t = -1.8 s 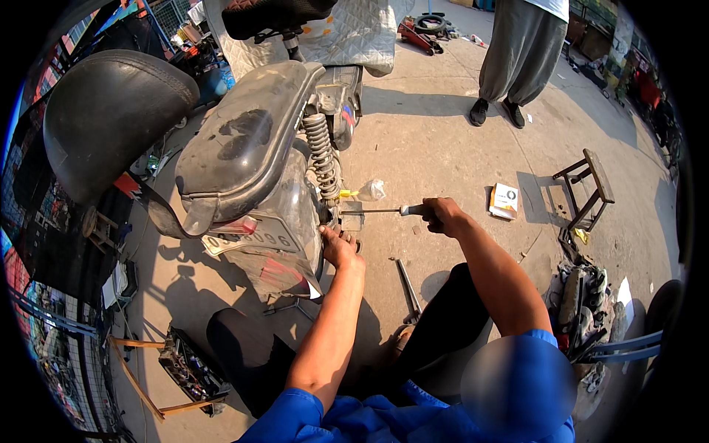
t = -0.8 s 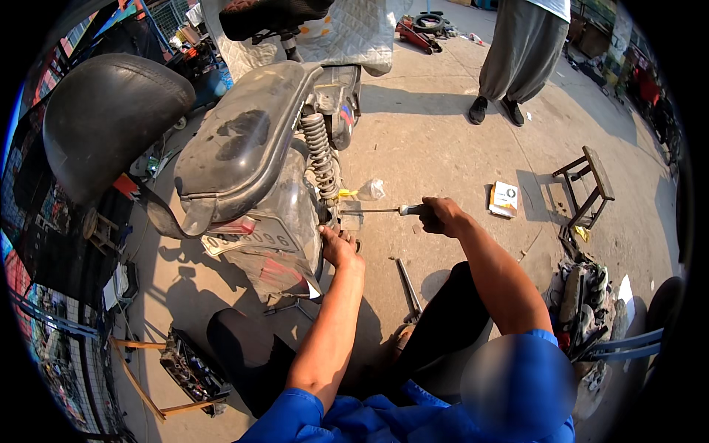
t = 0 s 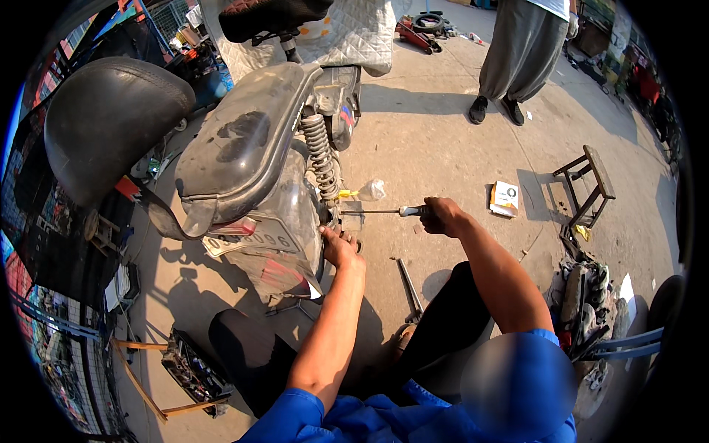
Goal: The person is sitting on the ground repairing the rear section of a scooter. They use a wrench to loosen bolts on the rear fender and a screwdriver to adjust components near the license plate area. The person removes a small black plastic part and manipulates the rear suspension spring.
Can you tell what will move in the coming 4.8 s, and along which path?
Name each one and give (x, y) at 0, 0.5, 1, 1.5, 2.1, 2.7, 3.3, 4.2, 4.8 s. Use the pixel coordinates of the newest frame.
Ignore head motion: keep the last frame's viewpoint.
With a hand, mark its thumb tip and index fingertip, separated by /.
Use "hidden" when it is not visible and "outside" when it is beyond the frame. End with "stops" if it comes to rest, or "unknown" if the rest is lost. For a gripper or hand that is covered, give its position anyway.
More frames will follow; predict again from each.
left hand: (322, 227)/(329, 227) (322, 227)/(330, 226) (322, 227)/(329, 227) (322, 227)/(329, 227) (321, 227)/(329, 227) (322, 227)/(329, 227) (321, 228)/(328, 228) (322, 227)/(329, 227) (348, 226)/(348, 228)

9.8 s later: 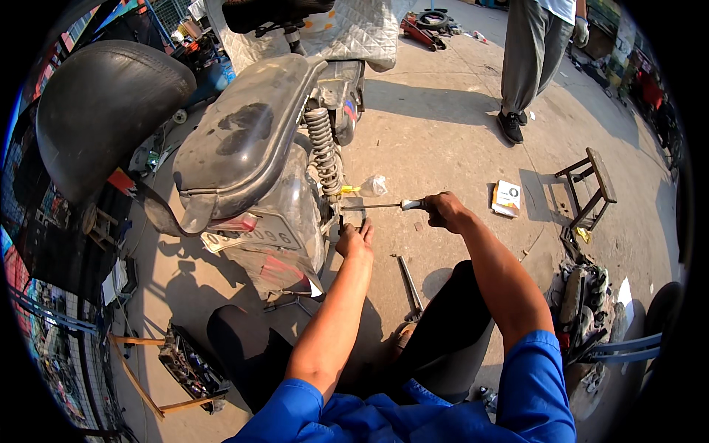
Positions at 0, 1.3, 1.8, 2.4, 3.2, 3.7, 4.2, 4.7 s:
long screwdriver with gray and black handle: (400, 205) (436, 197) (440, 219) (435, 225) (428, 224) (424, 223) (431, 220) (432, 215)
left hand: (348, 224)/(349, 225) (363, 276)/(367, 276) (378, 275)/(377, 277) (398, 274)/(398, 260) (396, 275)/(393, 268) (383, 288)/(382, 285) (386, 291)/(383, 293) (385, 261)/(388, 273)
right hand: (425, 197)/(429, 207) (459, 189)/(460, 201) (449, 208)/(456, 214) (441, 215)/(450, 216) (433, 212)/(442, 216) (431, 211)/(440, 214) (438, 210)/(446, 212) (443, 204)/(452, 204)

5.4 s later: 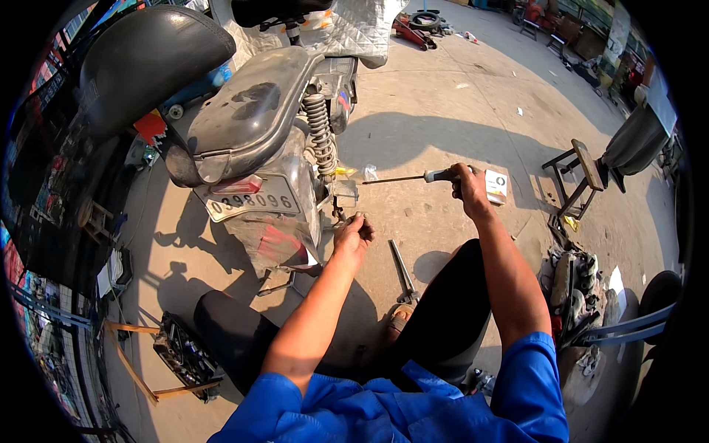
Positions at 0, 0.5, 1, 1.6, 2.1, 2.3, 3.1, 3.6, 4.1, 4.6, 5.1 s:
long screwdriver with gray and black handle: (424, 176) (419, 185) (417, 186) (411, 191) (406, 189) (401, 185) (426, 186) (422, 185) (420, 185) (421, 183) (419, 190)
small metal screw: (360, 215) (351, 201) (354, 200) (351, 199) (348, 194) (354, 202) (372, 226) (372, 226) (374, 227) (368, 219) (361, 208)
left hand: (360, 214)/(364, 217) (347, 202)/(351, 205) (348, 200)/(352, 204) (344, 198)/(349, 203) (341, 199)/(348, 201) (346, 204)/(350, 206) (372, 244)/(367, 236) (370, 236)/(365, 227) (374, 233)/(370, 231) (378, 218)/(375, 218) (360, 215)/(358, 213)
right hand: (456, 165)/(454, 174) (453, 168)/(451, 177) (451, 169)/(449, 177) (439, 179)/(437, 189) (435, 178)/(431, 187) (429, 174)/(426, 182) (441, 175)/(447, 183) (438, 175)/(444, 183) (437, 175)/(443, 182) (442, 170)/(446, 179) (448, 170)/(450, 179)

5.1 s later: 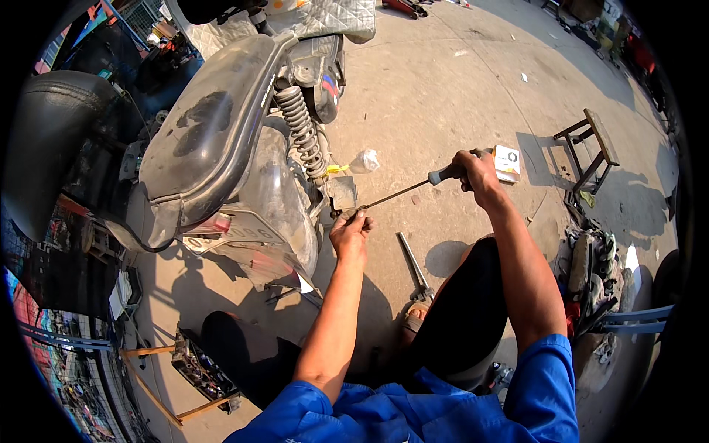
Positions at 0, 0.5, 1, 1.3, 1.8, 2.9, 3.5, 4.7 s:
long screwdriver with gray and black handle: (425, 182) (425, 180) (423, 180) (419, 184) (409, 176) (406, 174) (402, 173) (396, 174)
small metal screw: (361, 208) (360, 205) (357, 205) (353, 204) (342, 190) (339, 182) hidden hidden
left hand: (362, 213)/(360, 211) (360, 210)/(357, 207) (358, 210)/(356, 207) (354, 208)/(352, 205) (346, 194)/(340, 185) (348, 191)/(342, 180) (349, 193)/(344, 184) (348, 189)/(332, 181)
right hand: (457, 157)/(460, 167) (457, 157)/(460, 167) (455, 159)/(457, 172) (450, 164)/(453, 178) (440, 160)/(441, 173) (437, 160)/(439, 171) (431, 159)/(434, 171) (424, 162)/(427, 172)

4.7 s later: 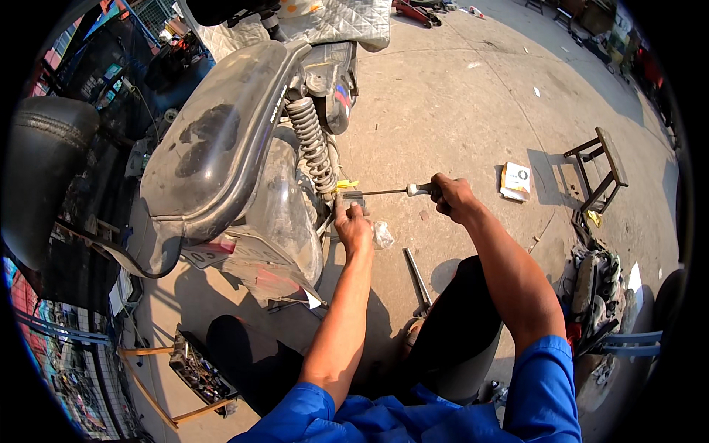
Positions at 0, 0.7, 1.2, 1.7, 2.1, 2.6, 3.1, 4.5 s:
left hand: (356, 204)/(341, 194) (358, 205)/(340, 194) (352, 218)/(357, 221) stops
right hand: (434, 180)/(437, 190) (434, 183)/(436, 191) (433, 184)/(434, 193) (435, 182)/(434, 193) (434, 184)/(434, 193) (432, 191)/(431, 200) (432, 204)/(430, 196) (429, 192)/(427, 204)

